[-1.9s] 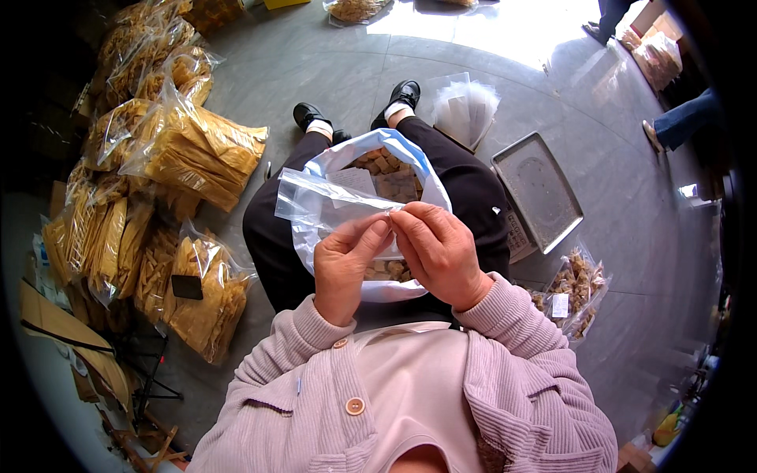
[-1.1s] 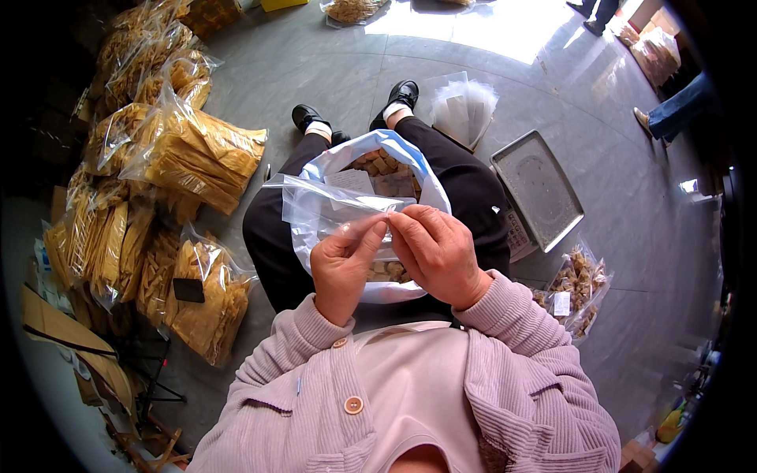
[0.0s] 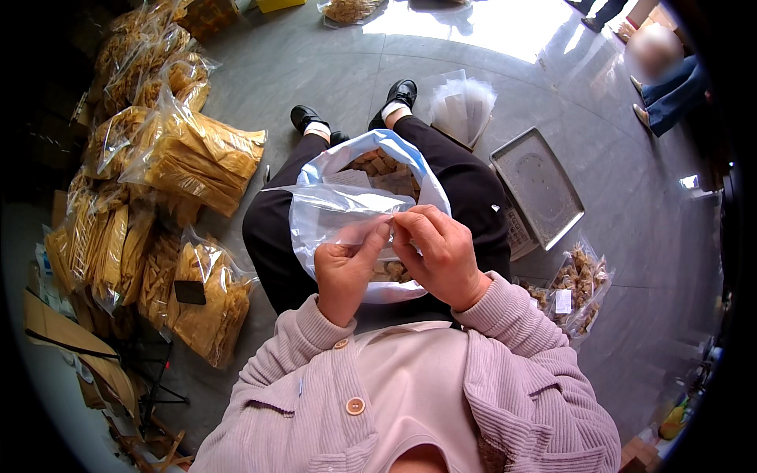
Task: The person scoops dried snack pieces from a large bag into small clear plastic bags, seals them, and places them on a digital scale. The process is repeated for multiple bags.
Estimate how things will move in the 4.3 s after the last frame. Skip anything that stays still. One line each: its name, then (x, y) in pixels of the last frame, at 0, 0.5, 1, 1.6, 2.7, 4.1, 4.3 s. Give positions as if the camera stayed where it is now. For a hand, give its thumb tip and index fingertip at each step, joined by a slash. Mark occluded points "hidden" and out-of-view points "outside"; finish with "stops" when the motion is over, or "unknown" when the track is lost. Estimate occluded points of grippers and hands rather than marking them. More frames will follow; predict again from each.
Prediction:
right hand: (399, 233)/(398, 218) (398, 230)/(396, 215) (398, 233)/(397, 219) (397, 228)/(398, 227) (401, 230)/(400, 218) (402, 228)/(403, 220) (417, 217)/(414, 215)

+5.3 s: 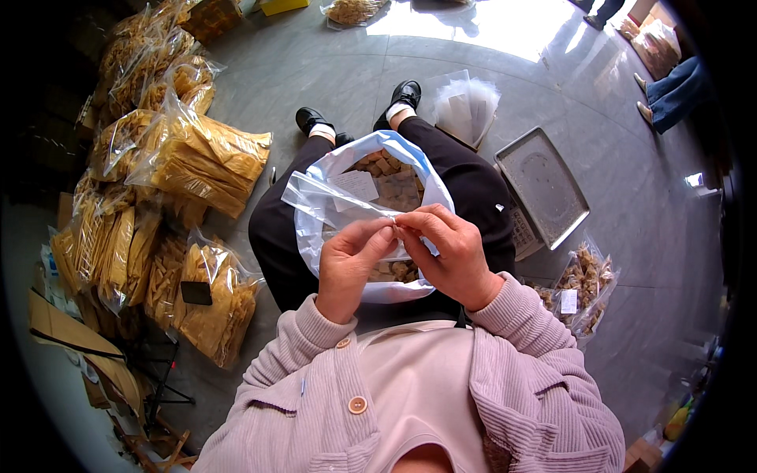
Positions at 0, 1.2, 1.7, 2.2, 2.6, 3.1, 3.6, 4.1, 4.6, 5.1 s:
clear zip bag with white label: (348, 210) (352, 209) (361, 216) (364, 218) (363, 223) (347, 224) (338, 230) (340, 230) (339, 226) (322, 233)
left hand: (385, 233)/(392, 221) (380, 235)/(391, 223) (373, 227)/(385, 218) (379, 231)/(388, 220) (384, 233)/(392, 221) (395, 244)/(397, 228) (384, 252)/(387, 233) (387, 245)/(391, 227) (387, 238)/(388, 220) (361, 233)/(364, 216)
right hand: (407, 233)/(403, 218) (417, 232)/(415, 210) (408, 246)/(401, 232) (410, 235)/(406, 217) (407, 239)/(406, 224) (407, 241)/(406, 229) (402, 243)/(402, 236) (403, 240)/(401, 226) (396, 234)/(394, 220) (385, 232)/(381, 220)

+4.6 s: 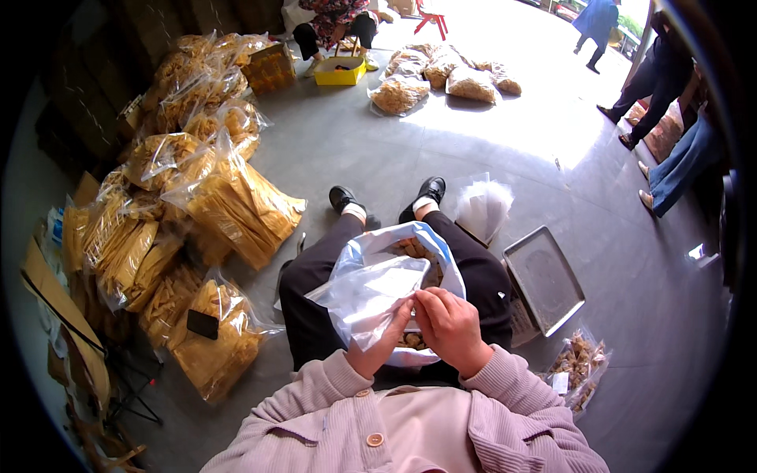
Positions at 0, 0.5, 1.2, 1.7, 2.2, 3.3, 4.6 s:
clear zip bag with white label: (373, 293) (359, 296) (372, 291) (376, 294) (384, 298) (389, 301) (406, 289)
left hand: (410, 309)/(412, 295) (391, 301)/(394, 289) (410, 311)/(411, 298) (412, 309)/(415, 296) (407, 301)/(413, 292) (414, 312)/(418, 300) (415, 319)/(416, 311)
right hand: (418, 306)/(419, 294) (412, 303)/(411, 292) (417, 305)/(419, 299) (423, 302)/(431, 299) (422, 304)/(424, 291) (429, 305)/(431, 302) (430, 319)/(431, 308)

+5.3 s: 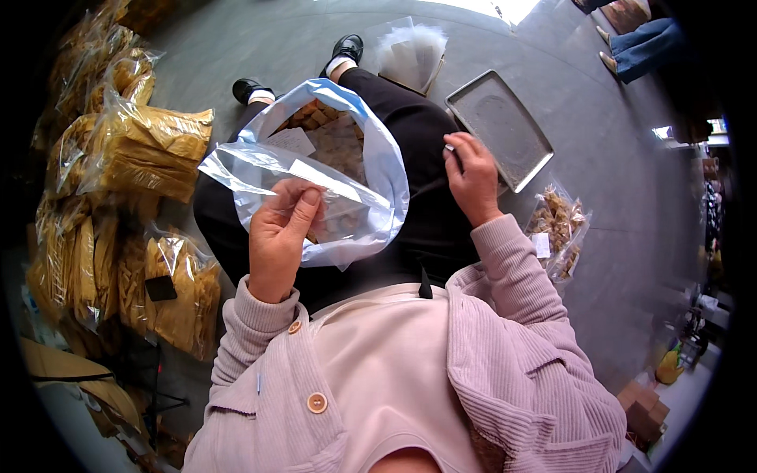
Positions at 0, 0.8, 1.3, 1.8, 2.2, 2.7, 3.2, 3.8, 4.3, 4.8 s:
clear zip bag with white label: (302, 194) (319, 190) (319, 197) (306, 193) (283, 179) (207, 194) (186, 192) (220, 207) (217, 211) (216, 213)
clear zip bag with white label: (322, 151) (322, 151) (322, 151) (322, 151) (322, 151) (322, 151) (322, 151) (308, 178) (301, 189) (212, 83)
left hand: (314, 197)/(323, 192) (327, 201)/(336, 199) (328, 205)/(336, 198) (303, 196)/(313, 190) (252, 187)/(258, 177) (159, 221)/(165, 192) (144, 220)/(146, 192) (216, 227)/(215, 222) stops
right hand: (450, 145)/(449, 137) (453, 154)/(456, 156) (454, 165)/(454, 163) (452, 175)/(450, 166) (456, 183)/(460, 181) (484, 190)/(484, 202) (486, 210)/(487, 203) (313, 151)/(310, 125) (309, 156)/(314, 147) (268, 25)/(261, 37)

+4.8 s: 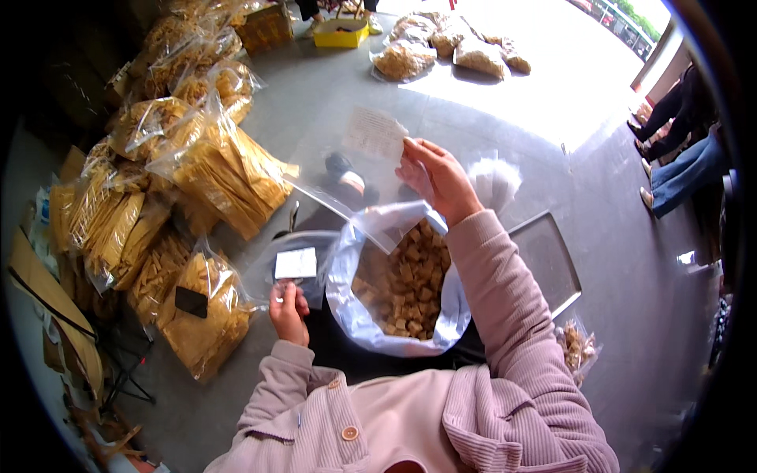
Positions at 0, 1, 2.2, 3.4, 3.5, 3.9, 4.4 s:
clear zip bag with white label: (291, 271) (294, 270) (386, 245) (427, 286) (447, 283) (441, 288) (419, 284)
clear zip bag with white label: (355, 171) (375, 208) (483, 191) (485, 200) stops
left hand: (289, 284)/(290, 281) (291, 282)/(293, 279) (367, 261)/(369, 255) (370, 290)/(366, 273) (378, 292)/(365, 264) (411, 319)/(416, 314) (401, 321)/(411, 314)
right hand: (412, 141)/(401, 147) (399, 167)/(393, 177) (499, 211)/(504, 200) (477, 302)/(473, 306) (469, 304)/(468, 307) (412, 333)/(428, 332) (410, 335)/(427, 334)

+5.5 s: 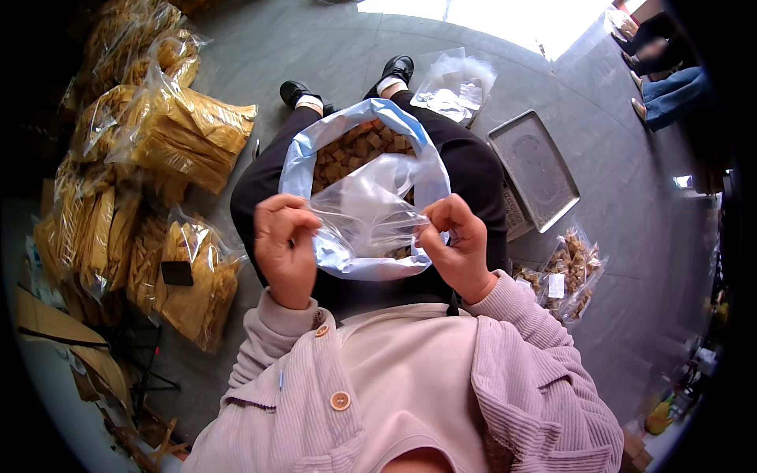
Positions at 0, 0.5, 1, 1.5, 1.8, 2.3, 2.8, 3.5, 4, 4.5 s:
clear zip bag with white label: (369, 207) (425, 196) (420, 195) (389, 191) (391, 203) (395, 225) (393, 219) (394, 228) (389, 236) (388, 235)
left hand: (310, 221)/(318, 225) (375, 240)/(382, 227) (370, 228)/(381, 212) (380, 248)/(396, 231) (394, 266)/(411, 254) (360, 234)/(374, 205) (349, 231)/(374, 194) (366, 230)/(381, 210) (354, 232)/(366, 217) (354, 233)/(368, 223)
right hand: (416, 229)/(429, 229) (389, 280)/(382, 274) (403, 252)/(401, 238) (386, 226)/(384, 200) (371, 238)/(365, 215) (372, 271)/(373, 247) (390, 245)/(381, 231) (394, 236)/(386, 212) (389, 280)/(386, 264) (360, 173)/(359, 147)

